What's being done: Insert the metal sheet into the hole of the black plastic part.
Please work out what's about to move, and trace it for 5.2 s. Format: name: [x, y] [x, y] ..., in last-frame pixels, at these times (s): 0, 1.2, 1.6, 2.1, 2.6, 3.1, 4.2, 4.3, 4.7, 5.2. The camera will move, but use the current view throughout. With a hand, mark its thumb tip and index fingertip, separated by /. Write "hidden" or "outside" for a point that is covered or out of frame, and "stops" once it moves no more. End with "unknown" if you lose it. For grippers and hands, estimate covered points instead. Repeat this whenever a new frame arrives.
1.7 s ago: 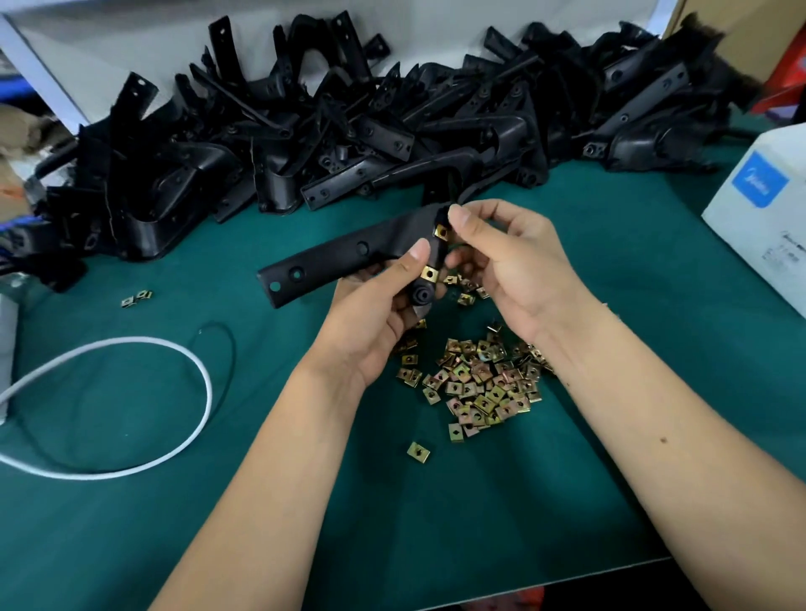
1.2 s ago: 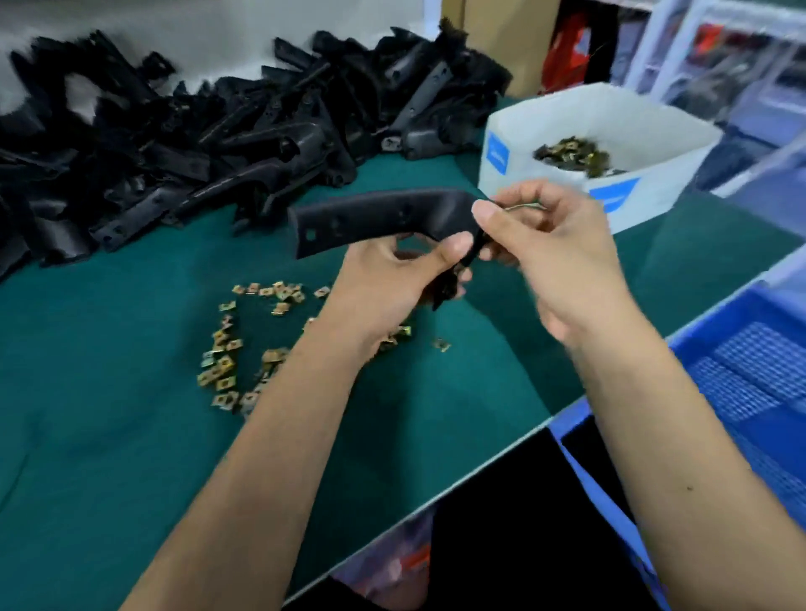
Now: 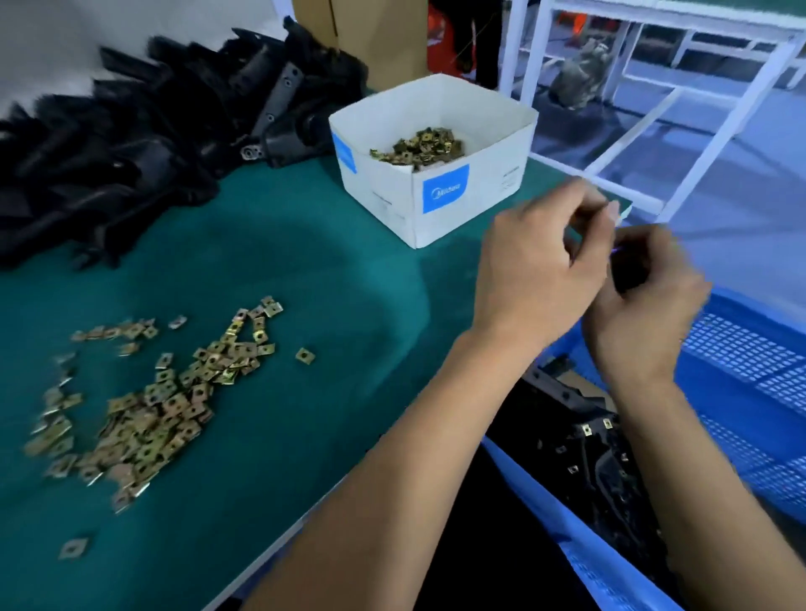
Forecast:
black angled plastic bracket: [151, 160] [118, 159] outside [1, 387] [46, 388] [89, 391] [138, 401] [140, 399] [137, 385] outside
small brass metal clip: hidden hidden hidden [64, 403] [44, 383] [56, 289] [56, 335] [56, 335] [60, 338] outside
left hand: [595, 208]/[587, 228] outside outside outside outside [12, 361]/[6, 351] [89, 383]/[56, 380] [88, 378]/[52, 380] [76, 368]/[52, 368] outside
right hand: [604, 237]/[607, 248] [76, 204]/[79, 210] outside [68, 398]/[66, 384] [42, 377]/[48, 376] [67, 300]/[45, 292] [56, 332]/[36, 331] [56, 332]/[35, 333] [38, 306]/[25, 338] [37, 464]/[50, 442]

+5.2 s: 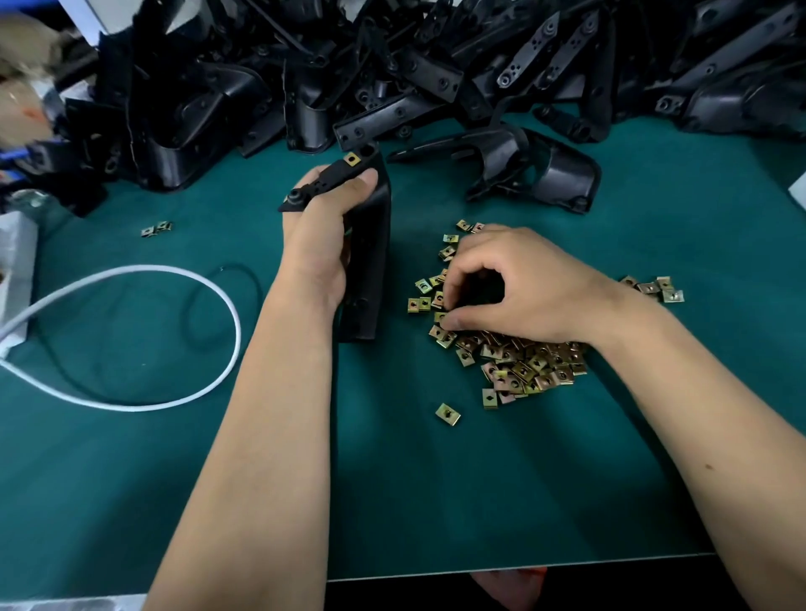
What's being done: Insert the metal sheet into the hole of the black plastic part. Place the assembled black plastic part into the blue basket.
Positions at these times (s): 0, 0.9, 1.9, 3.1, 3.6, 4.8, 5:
black angled plastic bracket: [368, 227] [466, 320] [463, 314] [474, 298] outside outside hidden
small brass metal clip: [351, 159] [511, 284] [512, 262] hidden hidden hidden hidden
small brass metal clip: [442, 319] [471, 234] [466, 237] [472, 223] hidden hidden hidden
left hand: [378, 178]/[360, 176] [491, 313]/[506, 274] [504, 299]/[502, 263] [495, 278]/[487, 249] outside outside outside
right hand: [436, 323]/[448, 310] [479, 228]/[472, 221] [472, 229]/[467, 230] [467, 230]/[474, 220] outside outside outside

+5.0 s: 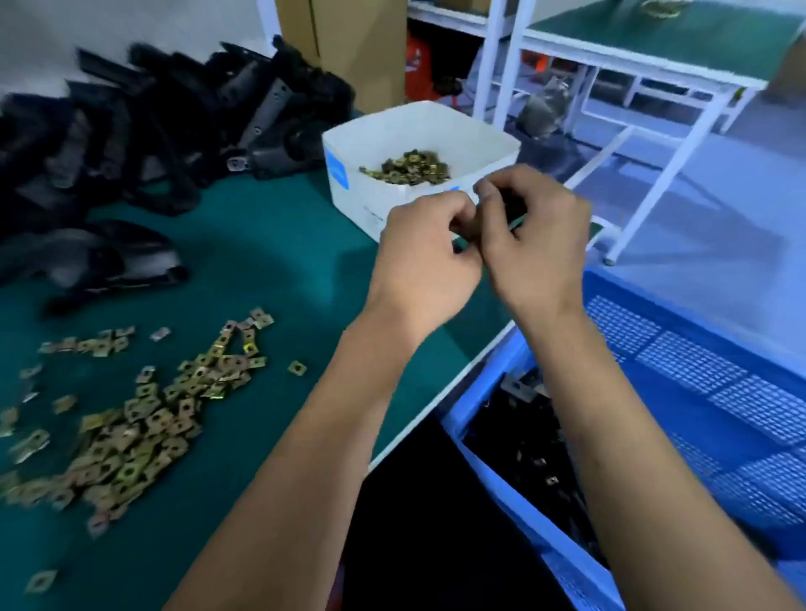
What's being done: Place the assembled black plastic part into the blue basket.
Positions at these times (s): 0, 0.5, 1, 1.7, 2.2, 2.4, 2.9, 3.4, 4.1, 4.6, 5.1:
black angled plastic bracket: [57, 256] [47, 255] [20, 298] outside outside outside outside outside [27, 379] [11, 379] [27, 379]
left hand: [462, 252]/[480, 250] outside outside outside outside outside outside outside outside outside outside
right hand: [493, 192]/[478, 198] [37, 315]/outside outside outside outside outside outside outside outside outside outside

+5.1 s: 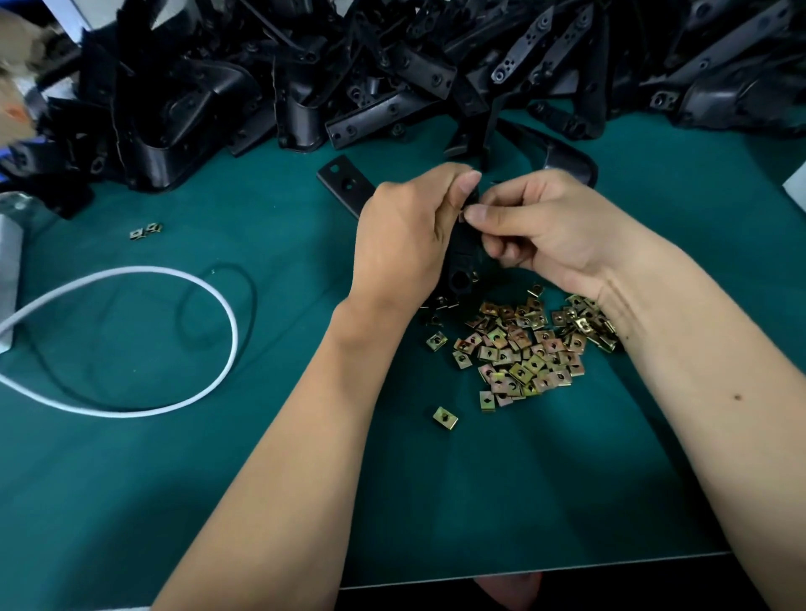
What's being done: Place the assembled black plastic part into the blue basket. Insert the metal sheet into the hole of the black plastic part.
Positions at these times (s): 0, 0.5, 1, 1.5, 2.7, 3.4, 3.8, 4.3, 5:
black angled plastic bracket: [441, 242] [363, 227] [375, 225] [391, 226] [393, 224] [401, 232] [395, 226] outside outside
small brass metal clip: [463, 214] [367, 190] [378, 190] [398, 190] [398, 190] [409, 194] [401, 185] outside hidden
small brass metal clip: hidden hidden [429, 246] [434, 220] [425, 224] [422, 233] [422, 221] hidden hidden
left hand: [463, 166]/[461, 188] [335, 148]/[337, 197] [346, 152]/[346, 205] [372, 147]/[367, 199] [373, 148]/[372, 196] [387, 149]/[377, 195] [373, 139]/[359, 184] outside outside
right hand: [464, 217]/[477, 232] [418, 298]/[420, 284] [419, 255]/[431, 247] [438, 218]/[434, 219] [434, 222]/[432, 224] [429, 227]/[429, 240] [413, 227]/[431, 237] outside outside

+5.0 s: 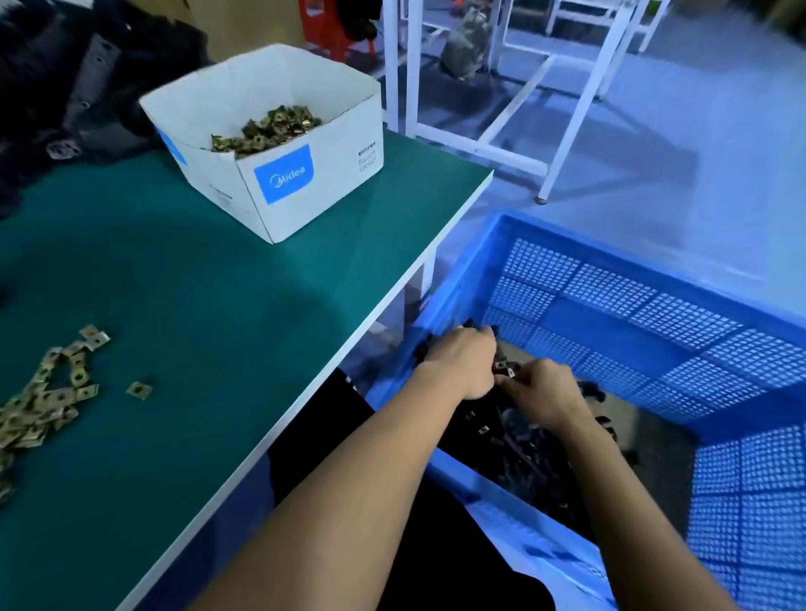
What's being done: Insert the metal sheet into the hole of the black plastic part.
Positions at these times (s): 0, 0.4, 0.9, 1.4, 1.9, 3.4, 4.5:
black angled plastic bracket: [501, 374] [484, 396] hidden hidden hidden hidden hidden
left hand: [482, 365]/[481, 346] [514, 238]/[542, 201] outside outside outside outside outside
right hand: [499, 377]/[531, 398] [526, 260]/[541, 289] outside outside outside outside outside

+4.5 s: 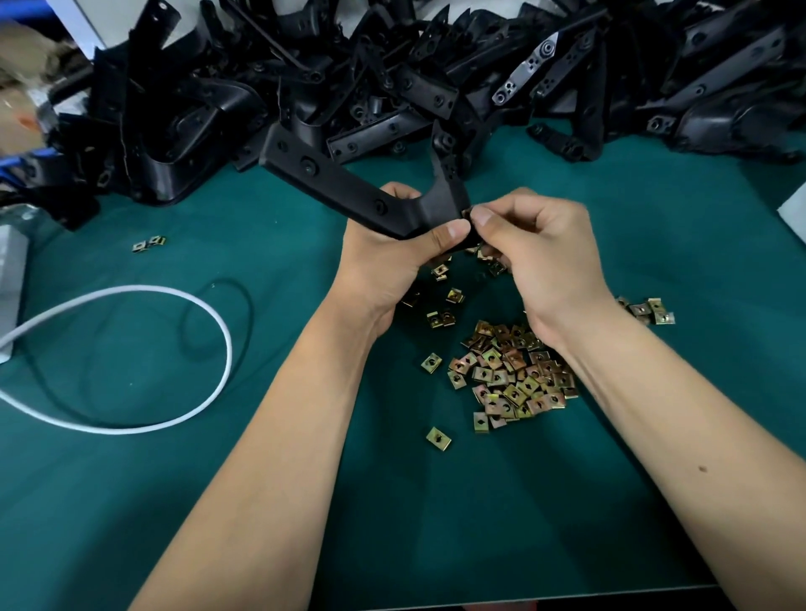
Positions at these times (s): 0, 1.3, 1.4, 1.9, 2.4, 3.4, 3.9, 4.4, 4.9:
black angled plastic bracket: [397, 212] [364, 220] [371, 223] [389, 230] [378, 222] [379, 226] [392, 229] stops
small brass metal clip: [467, 213] [425, 227] [432, 230] [450, 255] [440, 242] [441, 248] [456, 257] [458, 260] [463, 260]
small brass metal clip: hidden [460, 212] [459, 207] [469, 206] [468, 204] [488, 206] [475, 212] stops
left hand: [467, 231]/[430, 220] [424, 210]/[429, 202] [413, 212]/[431, 206] [436, 236]/[442, 223] [426, 221]/[426, 213] [432, 226]/[437, 221] [445, 239]/[454, 231] [447, 242]/[456, 236] [454, 238]/[452, 239]
right hand: [476, 216]/[470, 224] [464, 218]/[464, 214] [466, 215]/[463, 206] [475, 200]/[472, 225] [480, 206]/[479, 211] [492, 179]/[491, 216] [478, 187]/[486, 226] [477, 187]/[491, 230] [476, 187]/[481, 235]

